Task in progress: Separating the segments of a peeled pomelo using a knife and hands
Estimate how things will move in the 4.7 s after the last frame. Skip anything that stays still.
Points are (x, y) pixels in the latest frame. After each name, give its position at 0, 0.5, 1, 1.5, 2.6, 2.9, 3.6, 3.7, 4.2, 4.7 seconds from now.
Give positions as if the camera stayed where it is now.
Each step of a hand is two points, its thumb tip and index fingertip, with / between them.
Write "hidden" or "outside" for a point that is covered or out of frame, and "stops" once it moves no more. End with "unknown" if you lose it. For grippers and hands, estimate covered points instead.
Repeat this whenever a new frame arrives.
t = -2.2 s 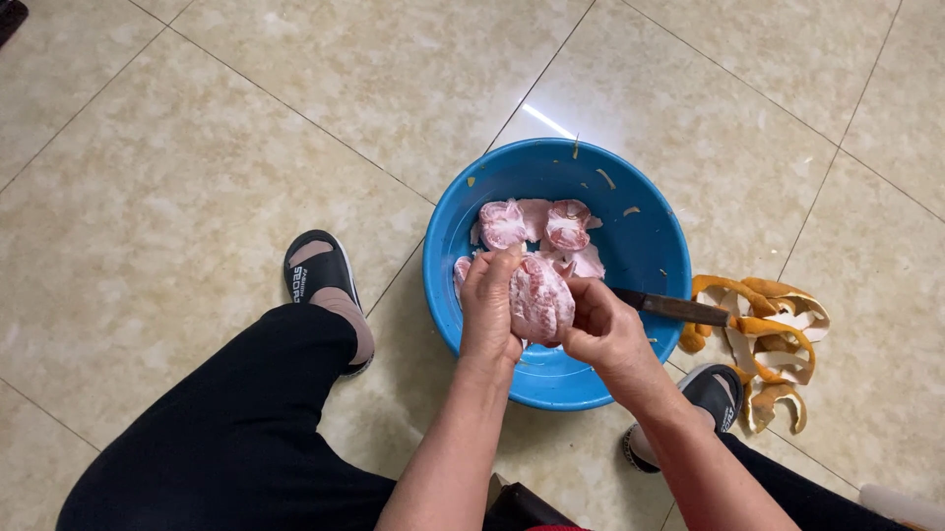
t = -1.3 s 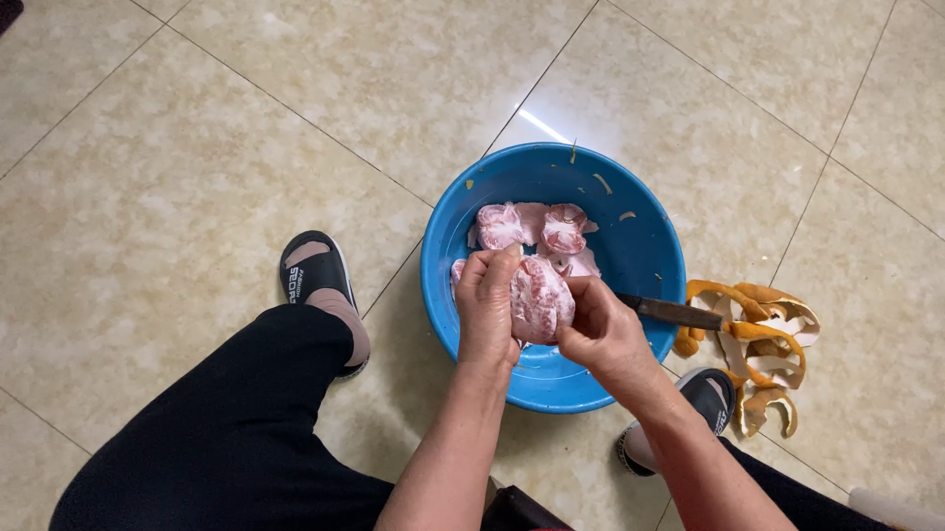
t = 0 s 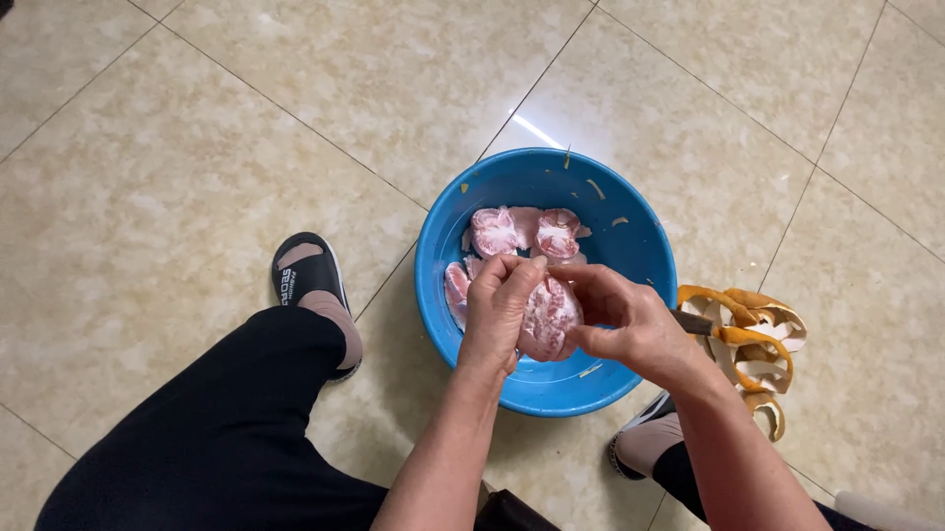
peeled pink pomelo chunk: (549, 316) (549, 319) (555, 321) (562, 327) (548, 311) (544, 309) (556, 319) (559, 321) (459, 285) (494, 260)
left hand: (547, 260)/(536, 272) (548, 262)/(538, 274) (555, 268)/(545, 279) (566, 278)/(555, 285) (524, 264)/(520, 273) (515, 262)/(514, 271) (544, 288)/(541, 293) (554, 299)/(551, 300) (402, 241)/(436, 255) (449, 226)/(463, 238)
right hand: (567, 342)/(553, 274) (569, 341)/(556, 278) (570, 325)/(563, 282) (586, 304)/(576, 291) (580, 274)/(558, 268) (579, 264)/(564, 262) (563, 269)/(550, 288) (561, 270)/(549, 285) (577, 293)/(572, 309) (559, 267)/(564, 252)

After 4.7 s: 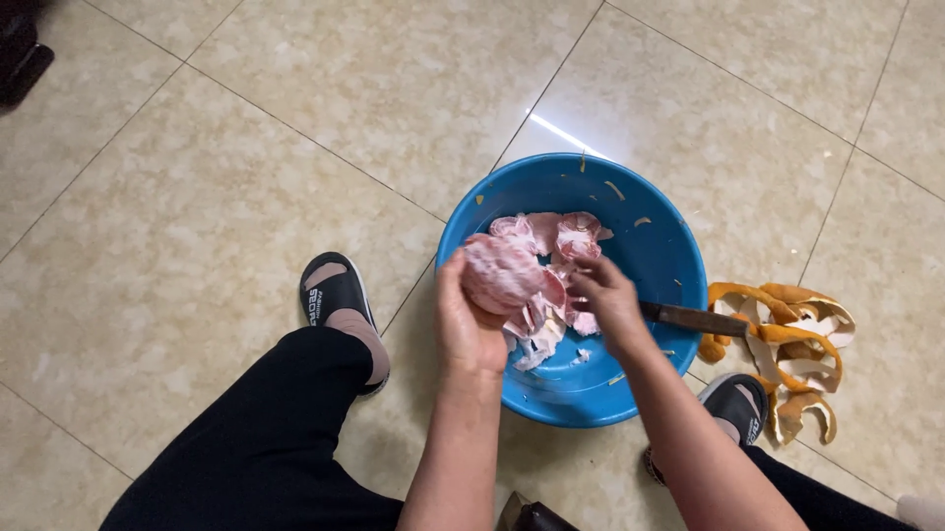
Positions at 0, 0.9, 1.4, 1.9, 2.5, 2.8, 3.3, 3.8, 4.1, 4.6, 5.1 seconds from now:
peeled pink pomelo chunk: (502, 274) (551, 302) (558, 304) (567, 311) (562, 313) (557, 310) (564, 315) (576, 329) (581, 332) (570, 314) (564, 317)
left hand: (455, 244)/(470, 253) (519, 251)/(525, 276) (532, 256)/(537, 279) (550, 275)/(548, 282) (544, 271)/(540, 277) (533, 263)/(530, 273) (547, 266)/(543, 284) (575, 281)/(567, 293) (579, 288)/(572, 296) (549, 269)/(547, 287) (545, 269)/(545, 290)
right hand: (573, 273)/(577, 258) (579, 336)/(600, 228) (583, 334)/(620, 218) (591, 326)/(611, 222) (581, 350)/(584, 250) (579, 356)/(587, 251) (585, 337)/(615, 224) (600, 341)/(625, 211) (607, 328)/(635, 211) (587, 305)/(586, 268) (600, 285)/(579, 281)

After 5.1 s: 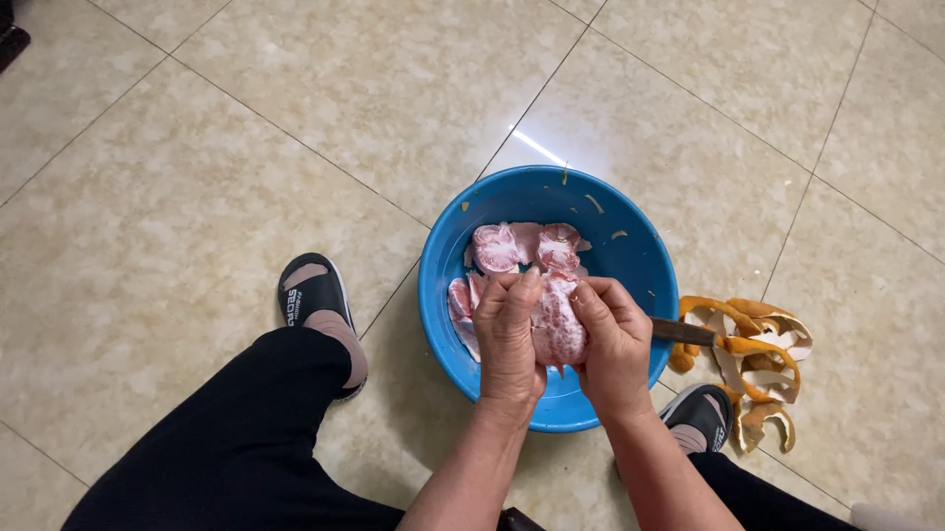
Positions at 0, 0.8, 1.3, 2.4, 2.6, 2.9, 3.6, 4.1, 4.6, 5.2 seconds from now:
peeled pink pomelo chunk: (555, 320) (555, 312) (564, 318) (477, 284) (489, 287) (516, 293) (521, 306) (524, 315) stops
left hand: (540, 273)/(538, 293) (540, 280)/(528, 273) (568, 329)/(552, 281) (440, 272)/(444, 236) (459, 265)/(464, 253) (491, 263)/(495, 275) (494, 258)/(508, 296) (499, 264)/(509, 301) (498, 261)/(484, 262) (490, 268)/(501, 274)
right hand: (589, 290)/(569, 287) (562, 297)/(569, 279) (580, 301)/(572, 294) (501, 317)/(509, 299) (536, 282)/(542, 264) (516, 314)/(524, 257) (532, 334)/(532, 276) (542, 339)/(537, 279) (538, 305)/(534, 269) (540, 330)/(540, 279)

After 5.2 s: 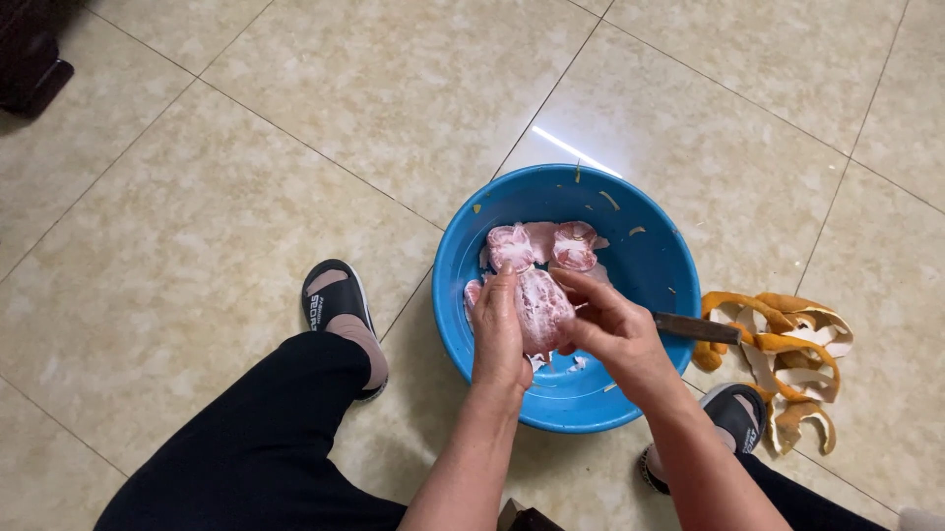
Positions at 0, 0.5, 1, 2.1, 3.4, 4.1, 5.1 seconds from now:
peeled pink pomelo chunk: (540, 310) (552, 315) (561, 325) (568, 334) (547, 312) stops
left hand: (509, 265)/(520, 270) (535, 264)/(544, 298) (552, 270)/(559, 304) (566, 283)/(565, 317) (518, 267)/(532, 289) (511, 272)/(523, 269) (511, 276)/(527, 278)
right hand: (559, 323)/(559, 274) (569, 340)/(557, 271) (582, 328)/(567, 282) (590, 312)/(577, 297) (561, 347)/(562, 287) (568, 318)/(567, 269) (579, 279)/(556, 271)

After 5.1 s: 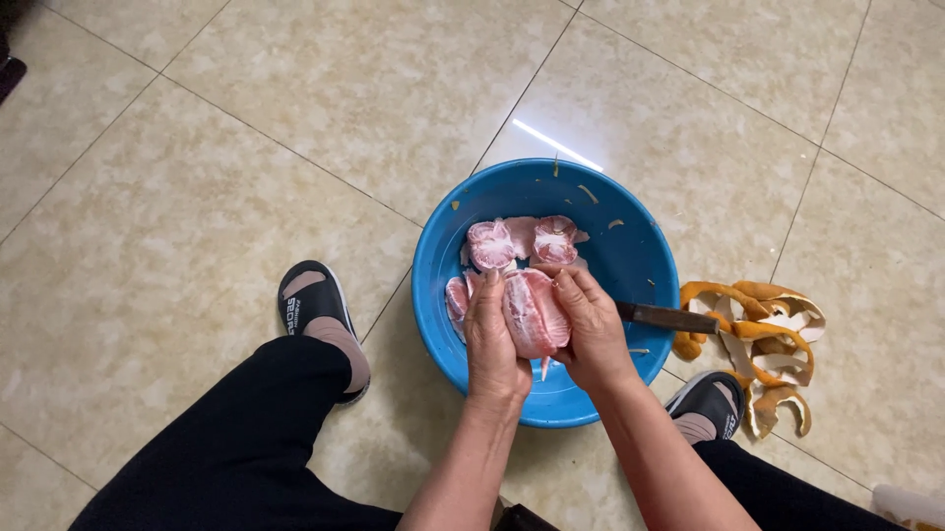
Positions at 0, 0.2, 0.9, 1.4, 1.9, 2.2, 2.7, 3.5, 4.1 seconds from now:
peeled pink pomelo chunk: (529, 313) (534, 313) (443, 286) (480, 279) (532, 293) (541, 292) (546, 295) (559, 305) (565, 308)
pink pomelo segment: (555, 310) (561, 309) (555, 333) hidden hidden hidden hidden hidden hidden
left hand: (496, 272)/(512, 273) (503, 273)/(518, 271) (400, 258)/(432, 257) (453, 254)/(456, 252) (494, 263)/(513, 255) (519, 259)/(528, 247) (521, 263)/(527, 249) (549, 276)/(556, 256) (576, 296)/(561, 261)
right hand: (564, 273)/(541, 266) (573, 273)/(544, 263) (549, 305)/(548, 320) (566, 267)/(569, 247) (548, 294)/(542, 262) (570, 291)/(558, 262) (564, 306)/(562, 255) (569, 336)/(561, 267) (573, 321)/(565, 271)

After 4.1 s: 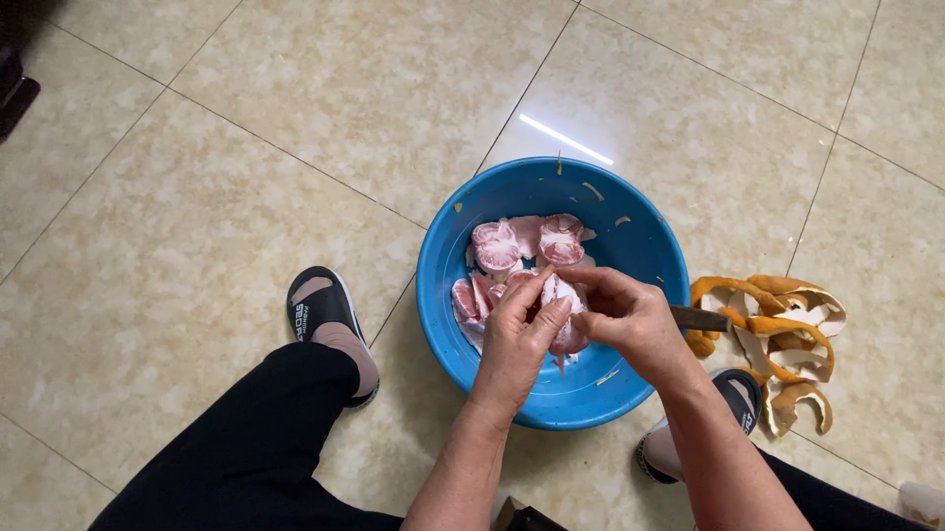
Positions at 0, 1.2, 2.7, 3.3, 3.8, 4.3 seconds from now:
peeled pink pomelo chunk: (563, 313) (563, 310) (563, 310) (571, 316) (581, 321) (578, 320)
right hand: (572, 325)/(563, 274) (573, 341)/(566, 271) (571, 354)/(566, 261) (581, 334)/(574, 274) (594, 320)/(587, 279) (581, 335)/(577, 287)

